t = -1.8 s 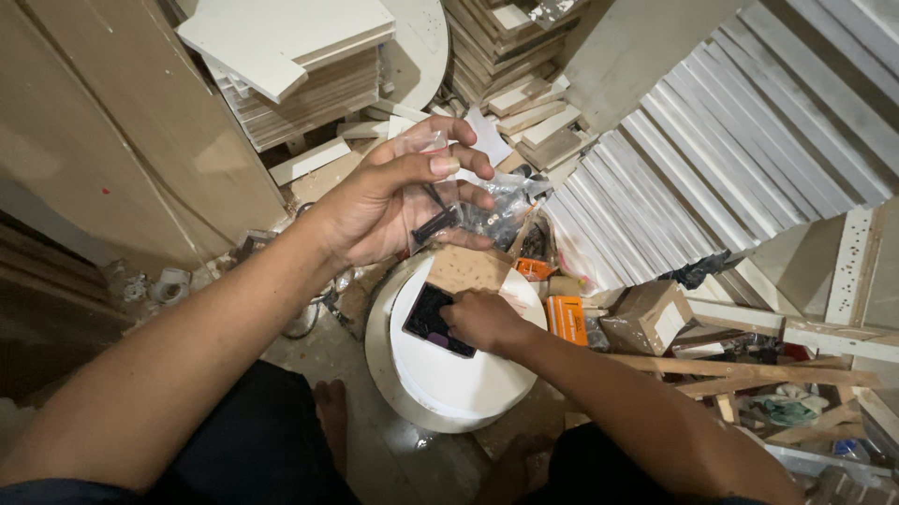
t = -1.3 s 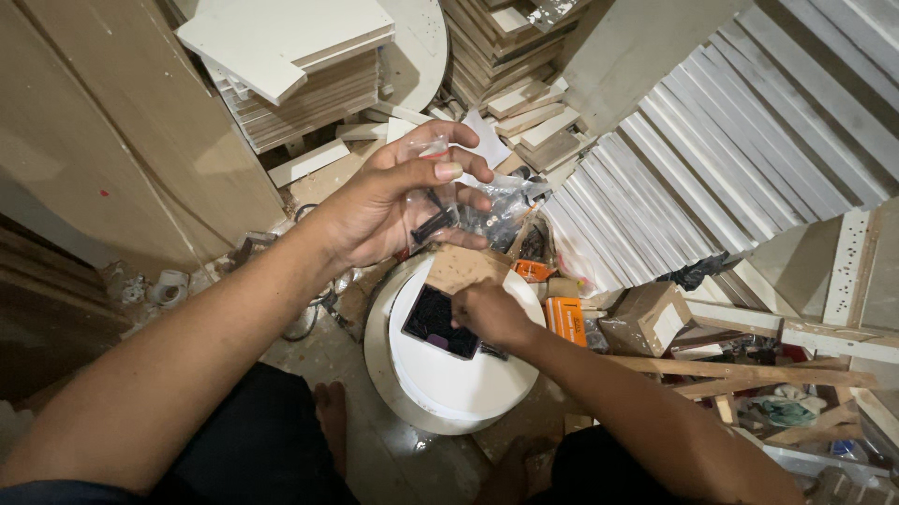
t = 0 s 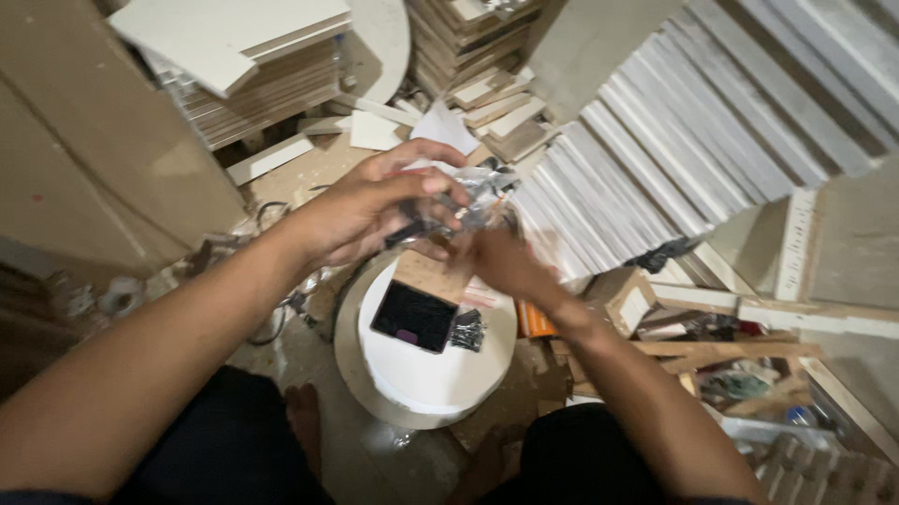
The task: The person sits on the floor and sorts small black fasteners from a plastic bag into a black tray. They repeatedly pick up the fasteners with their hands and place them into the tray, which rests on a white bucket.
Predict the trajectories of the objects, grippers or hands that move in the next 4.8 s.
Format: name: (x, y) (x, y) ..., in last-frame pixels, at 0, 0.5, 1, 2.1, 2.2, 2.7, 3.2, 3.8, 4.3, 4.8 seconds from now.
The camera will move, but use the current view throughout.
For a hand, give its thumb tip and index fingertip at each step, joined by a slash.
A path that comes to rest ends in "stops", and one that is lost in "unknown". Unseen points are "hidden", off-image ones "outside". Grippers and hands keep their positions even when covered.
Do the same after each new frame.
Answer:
clear zip bag of black screws: (419, 208) (404, 210) (398, 167) (514, 148) (515, 145) (506, 160) (499, 172) (485, 151) (477, 145) (500, 150)
left hand: (439, 186)/(461, 162) (434, 197)/(420, 185) (410, 87)/(450, 84) (482, 153)/(505, 134) (481, 148)/(506, 127) (479, 156)/(508, 147) (486, 192)/(495, 167) (464, 177)/(469, 164) (471, 184)/(470, 144) (474, 177)/(475, 154)
right hand: (457, 266)/(450, 262) (426, 332)/(428, 321) (449, 218)/(443, 221) (524, 164)/(519, 154) (524, 161)/(522, 147) (516, 163)/(507, 141) (533, 158)/(529, 142) (492, 189)/(494, 159) (491, 192)/(498, 175) (501, 185)/(507, 165)

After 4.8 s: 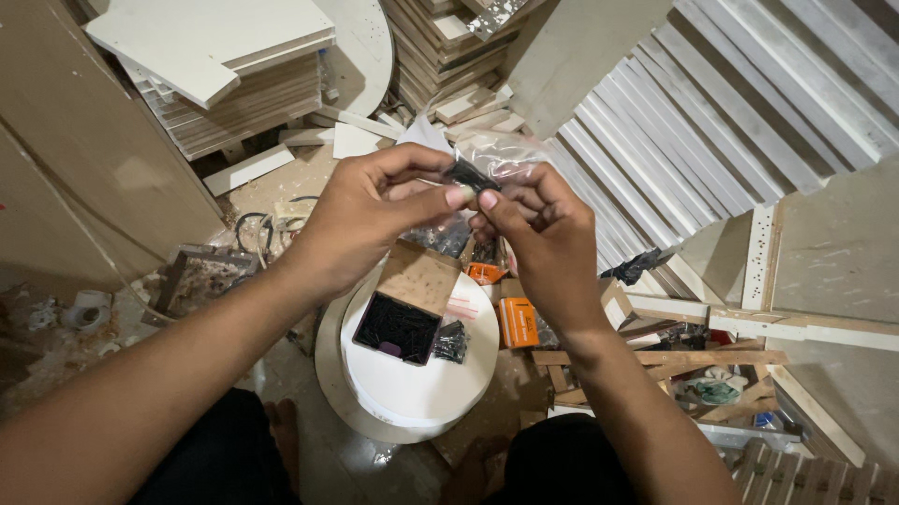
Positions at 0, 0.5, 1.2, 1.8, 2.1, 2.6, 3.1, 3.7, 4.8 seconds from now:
clear zip bag of black screws: (485, 166) (478, 171) (464, 174) (460, 176) (459, 180) (465, 172) (470, 179) (471, 189) (465, 179)
right hand: (485, 199)/(491, 180) (478, 198)/(479, 181) (480, 194)/(484, 166) (475, 199)/(474, 176) (479, 197)/(473, 182) (488, 188)/(485, 174) (492, 187)/(485, 179) (506, 183)/(490, 179) (478, 202)/(488, 170)

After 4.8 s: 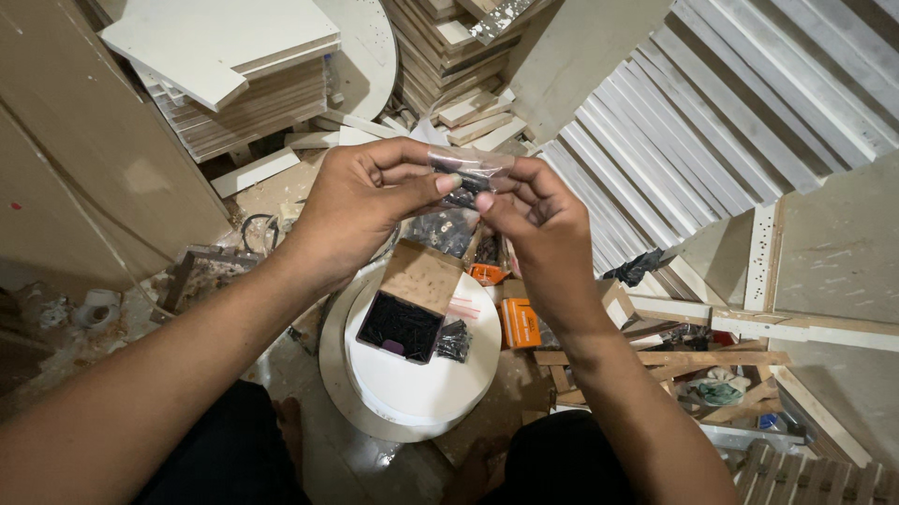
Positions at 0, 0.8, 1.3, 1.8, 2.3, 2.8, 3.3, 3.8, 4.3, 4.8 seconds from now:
clear zip bag of black screws: (466, 177) (464, 172) (464, 173) (410, 239) (419, 206) (419, 217) (440, 225) (427, 235) (416, 244) (402, 220)
left hand: (453, 183)/(457, 159) (454, 182)/(449, 146) (457, 186)/(453, 148) (448, 201)/(453, 184) (463, 189)/(462, 147) (459, 229)/(468, 127) (449, 250)/(490, 152) (447, 271)/(500, 168) (439, 293)/(441, 248) (423, 262)/(425, 240)
right hand: (480, 199)/(489, 168) (478, 204)/(486, 167) (479, 203)/(492, 162) (427, 263)/(414, 226) (437, 220)/(425, 228) (468, 247)/(455, 203) (435, 256)/(438, 260) (441, 267)/(450, 283) (430, 253)/(437, 274) (469, 211)/(457, 218)

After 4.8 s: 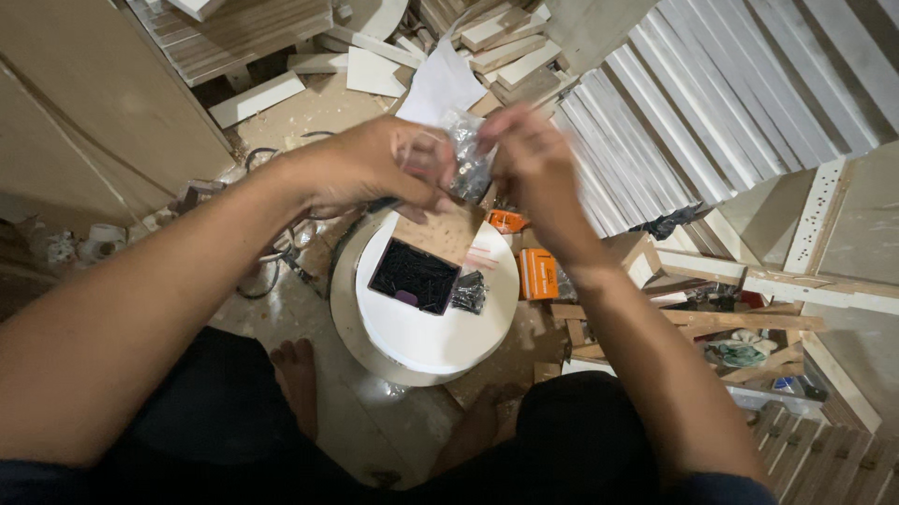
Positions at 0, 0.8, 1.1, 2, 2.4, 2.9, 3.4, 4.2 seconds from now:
clear zip bag of black screws: (421, 161) (408, 155) (420, 165) (473, 147) (478, 125) (495, 118) (496, 121) (493, 100)
left hand: (444, 211)/(447, 186) (431, 204)/(430, 166) (441, 208)/(451, 173) (466, 179)/(492, 176) (469, 186)/(481, 141) (483, 173)/(506, 144) (451, 102)/(474, 127) (454, 103)/(488, 88)
right hand: (498, 152)/(484, 160) (445, 251)/(450, 250) (500, 142)/(502, 137) (515, 132)/(508, 126) (486, 154)/(485, 140) (504, 120)/(509, 137) (490, 131)/(507, 131) (501, 131)/(507, 117)

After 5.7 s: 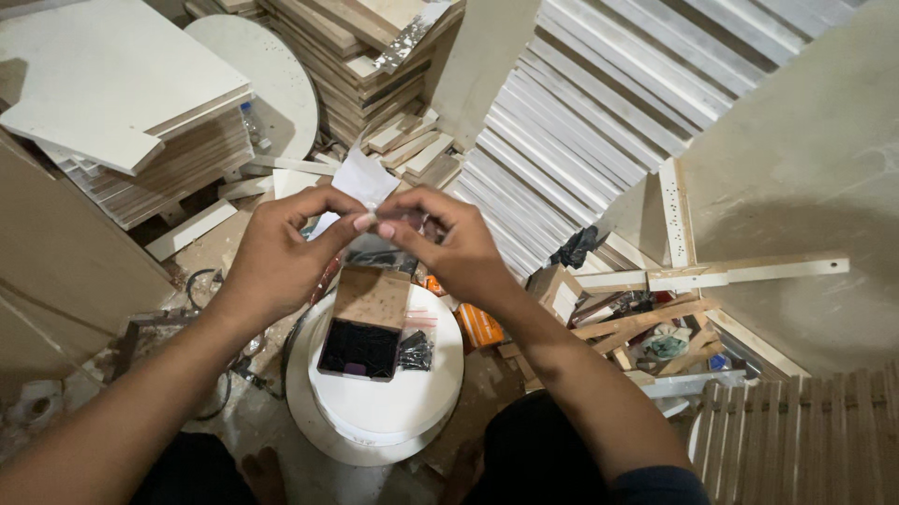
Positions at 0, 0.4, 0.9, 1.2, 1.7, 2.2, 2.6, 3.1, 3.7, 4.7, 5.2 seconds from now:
clear zip bag of black screws: (377, 238) (379, 247) (373, 261) (373, 261) (375, 275) (431, 318) (419, 310) (415, 346) (371, 301) (364, 263) (366, 260)
left hand: (360, 219)/(368, 220) (361, 234)/(366, 227) (351, 242)/(355, 241) (342, 230)/(342, 230) (370, 235)/(362, 248) (306, 265)/(298, 283) (298, 290)/(301, 294) (367, 329)/(368, 298) (366, 289)/(366, 285) (345, 256)/(346, 252) (351, 246)/(352, 245)
right hand: (382, 228)/(379, 209) (386, 239)/(382, 226) (382, 244)/(380, 233) (397, 232)/(395, 223) (407, 247)/(412, 245) (433, 306)/(434, 309) (431, 315)/(432, 311) (421, 330)/(422, 334) (374, 281)/(371, 277) (381, 255)/(378, 249) (386, 247)/(382, 244)

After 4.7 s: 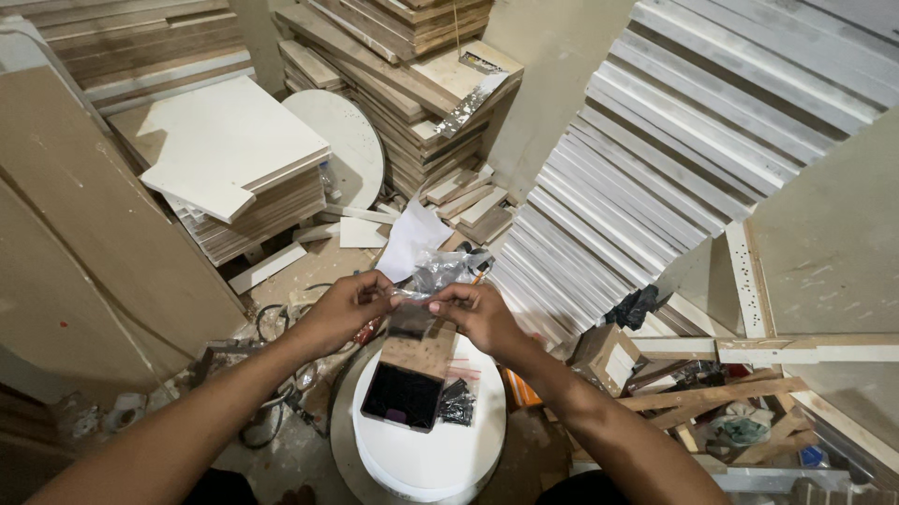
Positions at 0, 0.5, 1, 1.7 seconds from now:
clear zip bag of black screws: (412, 311) (413, 309) (414, 343) (460, 399)
left hand: (394, 304)/(396, 301) (400, 296)/(401, 295) (411, 325)/(411, 328) (395, 393)/(388, 383)
right hand: (427, 305)/(425, 299) (433, 298)/(429, 295) (422, 347)/(420, 334) (455, 384)/(466, 371)

